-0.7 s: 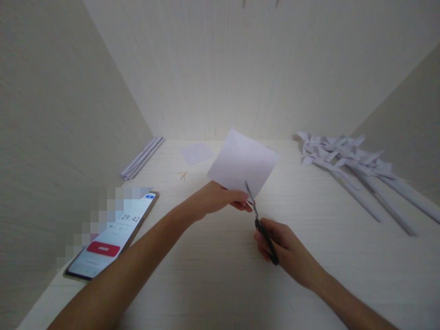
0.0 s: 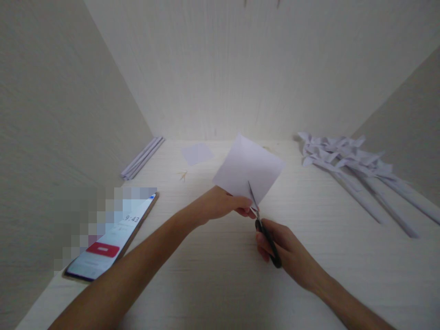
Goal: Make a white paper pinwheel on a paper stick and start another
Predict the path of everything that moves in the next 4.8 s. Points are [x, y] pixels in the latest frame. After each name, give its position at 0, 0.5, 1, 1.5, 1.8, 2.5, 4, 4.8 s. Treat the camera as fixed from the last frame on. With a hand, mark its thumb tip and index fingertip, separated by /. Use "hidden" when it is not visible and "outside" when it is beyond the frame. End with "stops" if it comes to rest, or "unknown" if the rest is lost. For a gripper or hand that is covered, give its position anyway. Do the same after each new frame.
creased white paper square: [249, 171] [248, 171] [249, 169] [252, 170] [253, 171] [253, 170] [228, 146] [237, 154]
left hand: [254, 205]/[259, 209] [256, 205]/[259, 208] [249, 186]/[251, 182] [251, 187]/[250, 184] [252, 189]/[251, 185] [252, 187]/[253, 184] [238, 166]/[235, 159] [245, 172]/[243, 168]

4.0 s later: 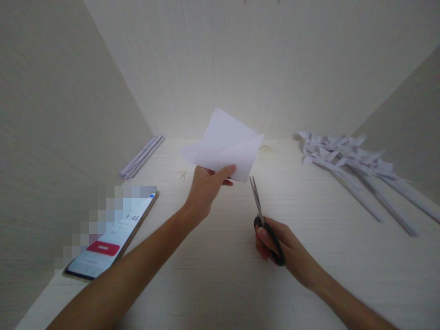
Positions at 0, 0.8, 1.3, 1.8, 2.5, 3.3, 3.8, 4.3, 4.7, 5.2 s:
creased white paper square: [228, 145] [237, 153] [238, 154] [239, 155] [239, 155] [238, 155] [245, 160] [245, 161] [248, 166] [249, 169]
left hand: [238, 165]/[235, 158] [245, 171]/[243, 167] [245, 173]/[244, 167] [246, 174]/[245, 168] [246, 174]/[245, 169] [246, 174]/[245, 168] [252, 180]/[249, 172] [252, 181]/[248, 173] [254, 186]/[251, 180] [255, 189]/[253, 185]

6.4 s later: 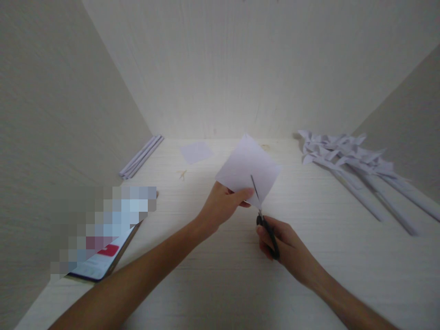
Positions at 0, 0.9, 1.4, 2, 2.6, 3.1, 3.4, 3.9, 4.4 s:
creased white paper square: [249, 170] [250, 169] [213, 152] [234, 188] [254, 200] [234, 187] [226, 188] [231, 190] [232, 190]
black-handled scissors: [261, 215] [261, 215] [267, 210] [279, 193] [276, 184] [275, 190] [278, 190] [276, 193] [275, 193]
left hand: [255, 190]/[254, 184] [256, 189]/[254, 186] [229, 167]/[228, 165] [249, 201]/[249, 205] [247, 207]/[246, 208] [246, 202]/[244, 205] [242, 196]/[239, 200] [247, 201]/[243, 199] [247, 202]/[244, 203]
right hand: [253, 225]/[263, 240] [253, 225]/[262, 240] [255, 223]/[262, 231] [254, 204]/[262, 204] [252, 208]/[257, 203] [250, 207]/[260, 204] [253, 206]/[262, 203] [249, 210]/[259, 207] [248, 209]/[259, 206]

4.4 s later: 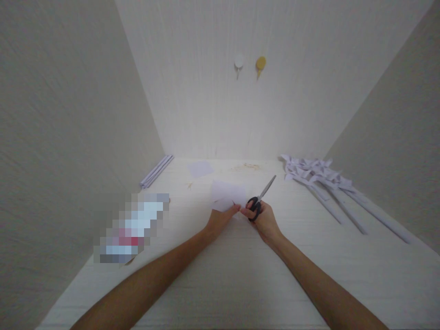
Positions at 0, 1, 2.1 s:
creased white paper square: [228, 196] [229, 197] [206, 187]
black-handled scissors: [259, 198] [258, 198] [240, 213]
left hand: [239, 204]/[237, 205] [239, 205]/[238, 204] [219, 189]/[219, 191]
right hand: [239, 209]/[248, 209] [240, 210]/[248, 209] [236, 220]/[242, 229]

